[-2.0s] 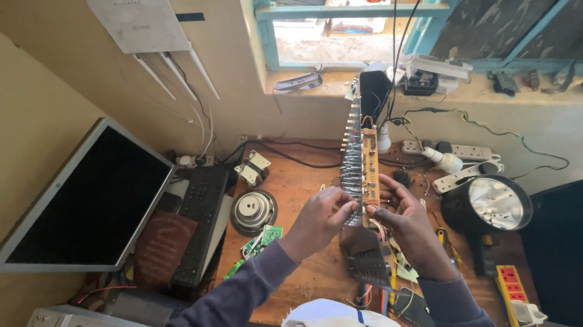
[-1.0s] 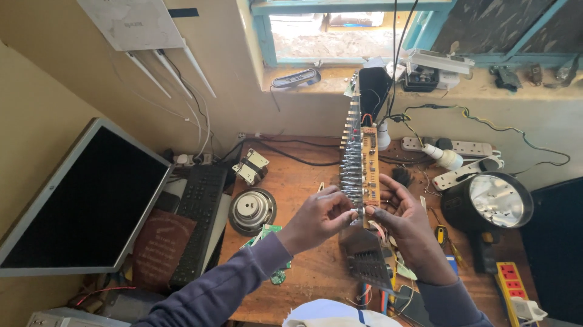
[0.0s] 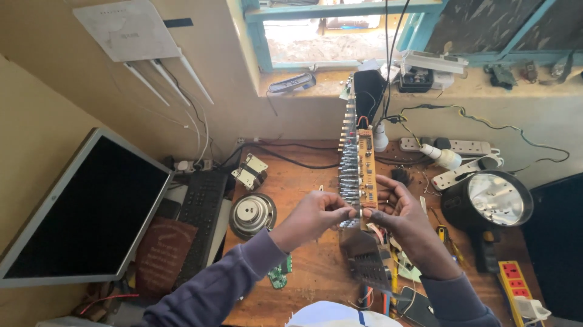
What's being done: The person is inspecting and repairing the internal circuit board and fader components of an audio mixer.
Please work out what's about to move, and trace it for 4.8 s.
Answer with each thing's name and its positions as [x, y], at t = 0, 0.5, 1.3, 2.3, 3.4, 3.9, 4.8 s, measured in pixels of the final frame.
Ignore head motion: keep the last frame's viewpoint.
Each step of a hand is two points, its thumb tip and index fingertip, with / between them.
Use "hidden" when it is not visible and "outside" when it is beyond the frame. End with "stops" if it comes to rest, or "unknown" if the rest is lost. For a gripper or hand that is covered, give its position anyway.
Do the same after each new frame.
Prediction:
audio mixer panel with circuit board and knob shafts: [359, 181] [360, 179] [358, 180] [356, 181] [362, 197] [364, 194] [369, 194]
left hand: [349, 214]/[349, 217] [361, 214]/[357, 210] [354, 216]/[350, 215] [351, 216]/[350, 209] [350, 215]/[350, 209] [353, 214]/[353, 209] [361, 216]/[357, 211]
right hand: [362, 214]/[375, 176] [361, 213]/[375, 175] [362, 213]/[373, 177] [358, 216]/[372, 175] [430, 248]/[434, 241] [421, 244]/[422, 241] [414, 251]/[417, 249]

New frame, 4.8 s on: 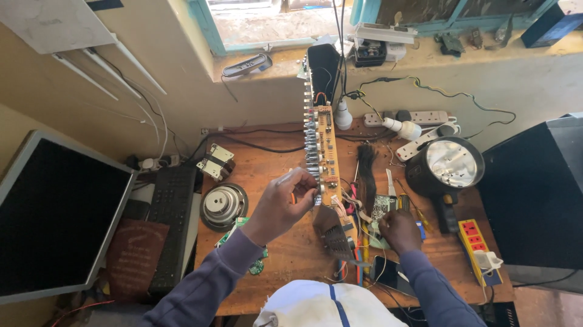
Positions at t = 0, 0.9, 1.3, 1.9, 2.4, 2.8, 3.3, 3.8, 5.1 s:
audio mixer panel with circuit board and knob shafts: [323, 169] [319, 168] [318, 159] [310, 156] [310, 156] [306, 155] stops
left hand: [316, 191]/[313, 187] [311, 193]/[310, 188] [317, 189]/[312, 155] [321, 163]/[320, 159] [312, 158]/[318, 157] [298, 134]/[302, 134] [299, 111]/[304, 110] [300, 113]/[304, 113] [301, 111]/[293, 105]
right hand: [381, 222]/[385, 220] [379, 222]/[385, 222] [379, 183]/[379, 184] [322, 167]/[324, 164] [318, 164]/[325, 155] [287, 123]/[317, 108] [296, 127]/[316, 102] [297, 126]/[318, 101] [291, 131]/[312, 103]

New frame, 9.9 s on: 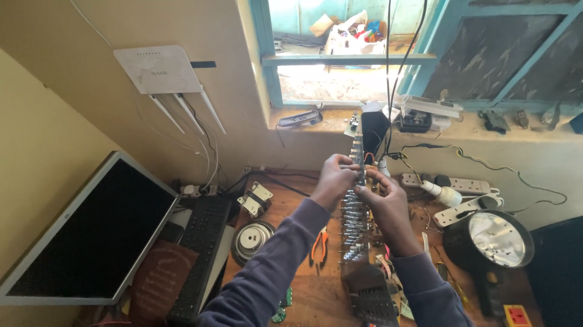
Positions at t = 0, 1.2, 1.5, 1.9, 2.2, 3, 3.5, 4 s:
audio mixer panel with circuit board and knob shafts: [357, 216] [358, 221] [360, 220] [358, 220] [359, 222] [363, 224] [367, 228] [364, 231]
left hand: [356, 174]/[352, 162] [362, 170]/[360, 175] [362, 174]/[360, 169] [358, 170]/[358, 173] [361, 175]/[361, 171] [358, 171]/[358, 172] [354, 197]/[347, 189] [365, 253]/[360, 251]

